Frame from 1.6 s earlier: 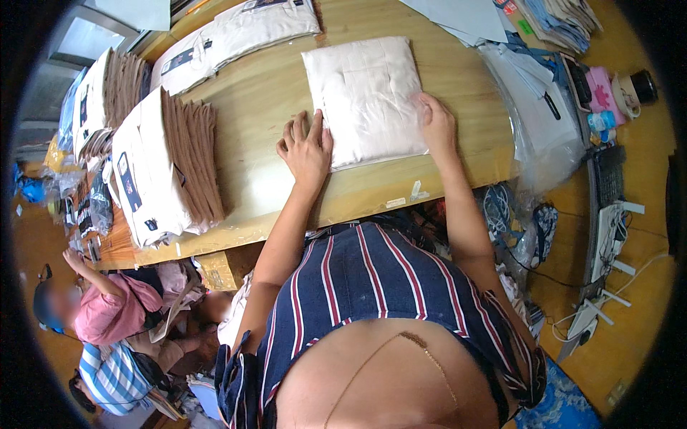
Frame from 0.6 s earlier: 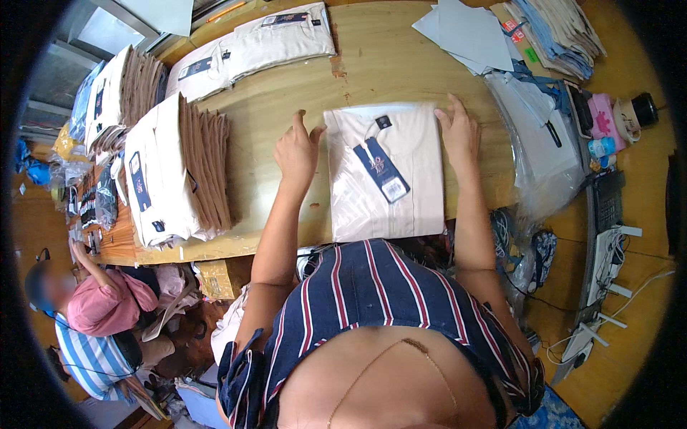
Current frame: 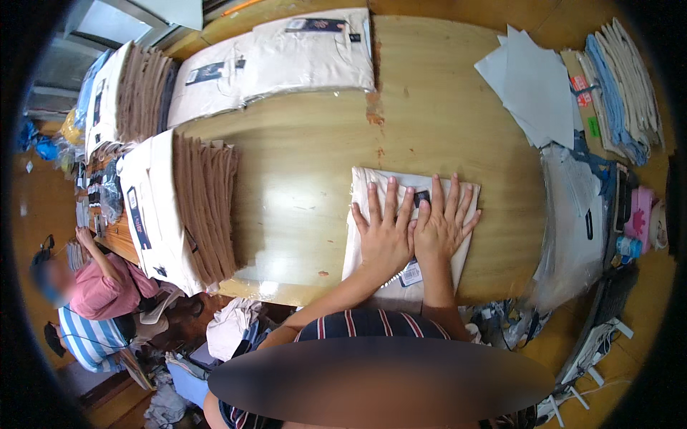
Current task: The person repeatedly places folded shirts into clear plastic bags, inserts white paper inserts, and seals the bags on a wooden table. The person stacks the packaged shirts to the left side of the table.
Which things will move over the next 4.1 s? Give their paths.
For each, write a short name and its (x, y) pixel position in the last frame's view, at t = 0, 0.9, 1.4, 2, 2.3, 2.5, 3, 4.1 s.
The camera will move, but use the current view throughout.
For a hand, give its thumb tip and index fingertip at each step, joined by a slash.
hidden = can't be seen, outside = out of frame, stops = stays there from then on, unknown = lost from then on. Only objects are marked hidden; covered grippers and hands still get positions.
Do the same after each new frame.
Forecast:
folded cream shirt in clear bag: (410, 238) (409, 215) (432, 179) (443, 53) stops
folded cream shirt with navy tag: (153, 209) (153, 209) (153, 209) (153, 209) (158, 214) (159, 214) (144, 222) (380, 240)
left hand: (413, 222)/(408, 190) (371, 170)/(350, 141) (347, 266)/(339, 216) (155, 242)/(152, 245) (158, 244)/(152, 246) (158, 242)/(153, 242) (136, 251)/(131, 246) (346, 261)/(333, 237)
right hand: (424, 202)/(437, 177) (459, 178)/(472, 163) (488, 219)/(480, 193) (227, 115)/(233, 94) (163, 122)/(175, 112) (162, 156)/(163, 152) (173, 246)/(169, 220) (568, 240)/(567, 242)

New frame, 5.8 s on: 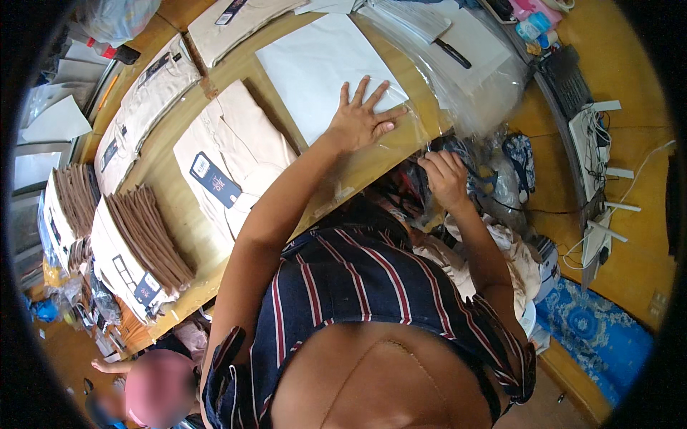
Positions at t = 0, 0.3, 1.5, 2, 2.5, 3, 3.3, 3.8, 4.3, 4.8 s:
clear plastic bag: (346, 94) (342, 95) (340, 93) (340, 97) (361, 118) (377, 132) (387, 141) (378, 135) (204, 199) (187, 217)
white paper sheet: (327, 73) (327, 76) (307, 82) (309, 85) (356, 118) (382, 139) (390, 147) (395, 146) outside (176, 36)
left hand: (394, 127)/(402, 108) (368, 118)/(377, 96) (368, 116)/(372, 92) (368, 115)/(372, 92) (407, 141)/(403, 128) (372, 85)/(365, 70) (347, 89)/(332, 72) (343, 100)/(324, 77) (198, 250)/(178, 250) (213, 267)/(199, 265)
right hand: (427, 165)/(425, 158) (403, 149)/(404, 128) (410, 165)/(427, 138) (378, 179)/(374, 175) (435, 191)/(436, 186) (403, 201)/(409, 184) (422, 195)/(429, 182) (452, 180)/(448, 176) (453, 23)/(479, 18) (237, 123)/(251, 116)

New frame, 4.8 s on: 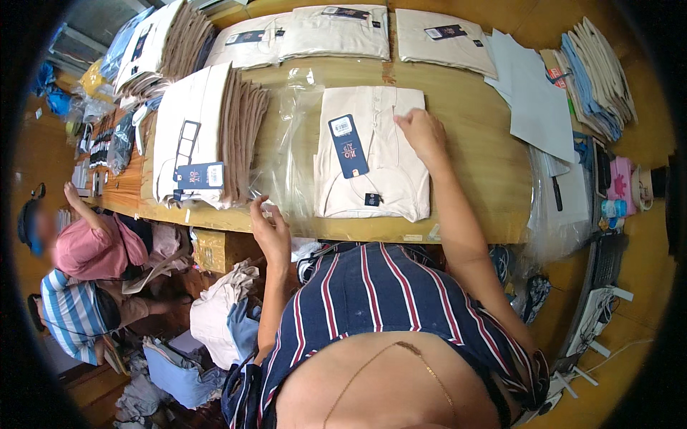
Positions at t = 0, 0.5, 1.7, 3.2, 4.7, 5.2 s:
folded cream shirt with navy tag: (372, 152) (371, 151) (373, 150) (373, 150) (371, 173) (361, 158)
clear plastic bag: (288, 150) (286, 153) (391, 74) (376, 43) (369, 134) (361, 159)
left hand: (275, 208)/(263, 197) (279, 207)/(267, 197) outside (321, 74)/(321, 70) (311, 201)/(311, 197) (300, 216)/(299, 222)
right hand: (395, 120)/(406, 124) (391, 160)/(397, 148) outside (426, 73)/(424, 72) (431, 202)/(431, 198) (421, 202)/(425, 202)

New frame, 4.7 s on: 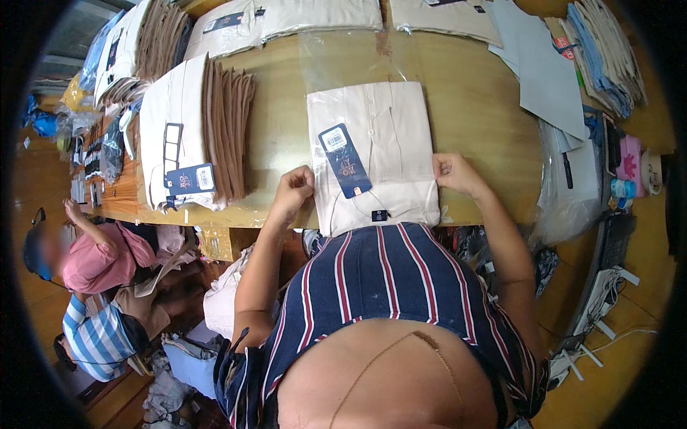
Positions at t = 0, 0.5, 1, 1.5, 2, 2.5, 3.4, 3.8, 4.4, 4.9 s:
folded cream shirt with navy tag: (372, 158) (361, 142) (378, 152) (376, 153) (381, 146) (391, 146) (407, 41) (358, 130) (364, 129) (367, 129)
clear plastic bag: (367, 113) (360, 142) (390, 156) (386, 155) (394, 150) (403, 141) (393, 35) (364, 137) (366, 132) (367, 129)
left hand: (311, 189)/(310, 186) (300, 206)/(301, 213) (402, 222)/(414, 214) (395, 177)/(405, 148) (446, 133)/(444, 108) (469, 123)/(472, 97) (306, 45)/(292, 35) (344, 200)/(340, 195) (323, 169)/(319, 175) (328, 170)/(319, 158)
right hand: (438, 181)/(438, 178) (427, 183)/(432, 184) (453, 201)/(449, 195) (444, 187)/(428, 169) (450, 179)/(442, 167) (470, 178)/(466, 164) (535, 34)/(521, 29) (442, 191)/(436, 182) (436, 143)/(436, 144) (430, 140)/(432, 128)

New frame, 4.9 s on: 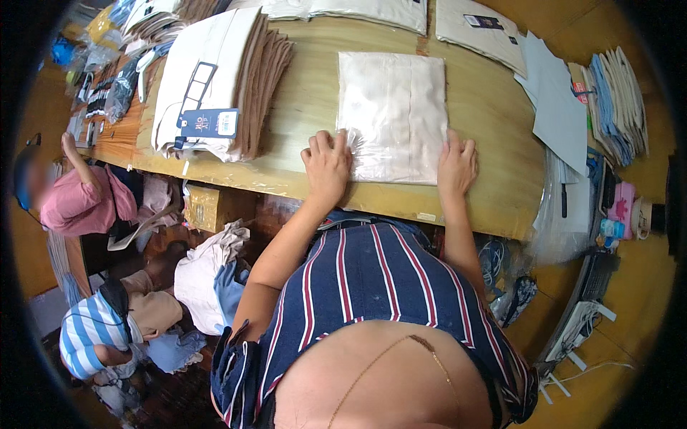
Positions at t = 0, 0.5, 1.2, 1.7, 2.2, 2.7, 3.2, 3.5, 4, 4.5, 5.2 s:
folded cream shirt with navy tag: (393, 118) (389, 118) (440, 114) (406, 162) (407, 152) (405, 153) (407, 153) (403, 156) stops
clear plastic bag: (393, 118) (389, 118) (440, 114) (406, 162) (407, 152) (405, 153) (407, 153) (403, 156) stops
left hand: (345, 150)/(338, 137) (334, 172)/(324, 148) (351, 104)/(340, 97) (407, 116)/(387, 86) unknown
right hand: (447, 143)/(450, 133) (450, 168)/(466, 143) (509, 129)/(533, 107) (437, 107)/(450, 84) (415, 107)/(426, 90) stops

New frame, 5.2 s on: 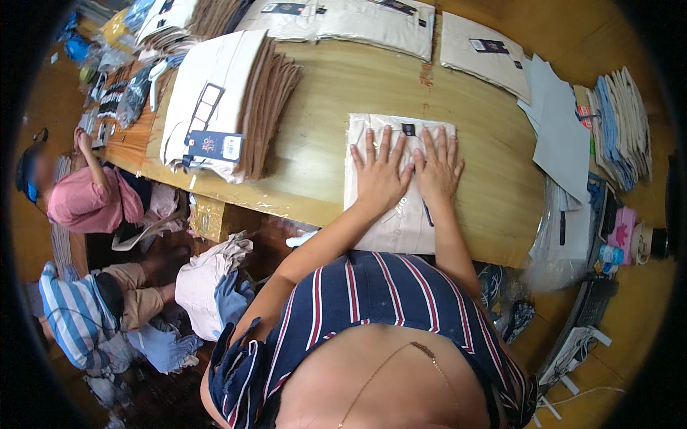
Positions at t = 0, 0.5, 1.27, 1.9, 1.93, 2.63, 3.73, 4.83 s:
folded cream shirt with navy tag: (399, 184) (396, 181) (399, 186) (408, 27) (398, 3) (281, 6) stops
clear plastic bag: (399, 184) (396, 181) (399, 186) (408, 27) (398, 3) (281, 6) stops
folded cream shirt with two tags: (214, 102) (214, 102) (214, 102) (214, 102) (214, 102) (215, 107) (394, 159) (412, 168)
left hand: (411, 165)/(402, 135) (362, 133)/(341, 113) (368, 220)/(364, 199) (181, 163)/(172, 145) (169, 167)/(162, 153) (187, 144)/(180, 148) (352, 207)/(353, 184) (416, 153)/(413, 119)
right hand: (418, 153)/(427, 130) (448, 136)/(462, 125) (438, 196)/(446, 174) (453, 51)/(465, 43) (439, 19)/(453, 13) (263, 33)/(259, 39) (444, 208)/(458, 189) (567, 225)/(566, 228)

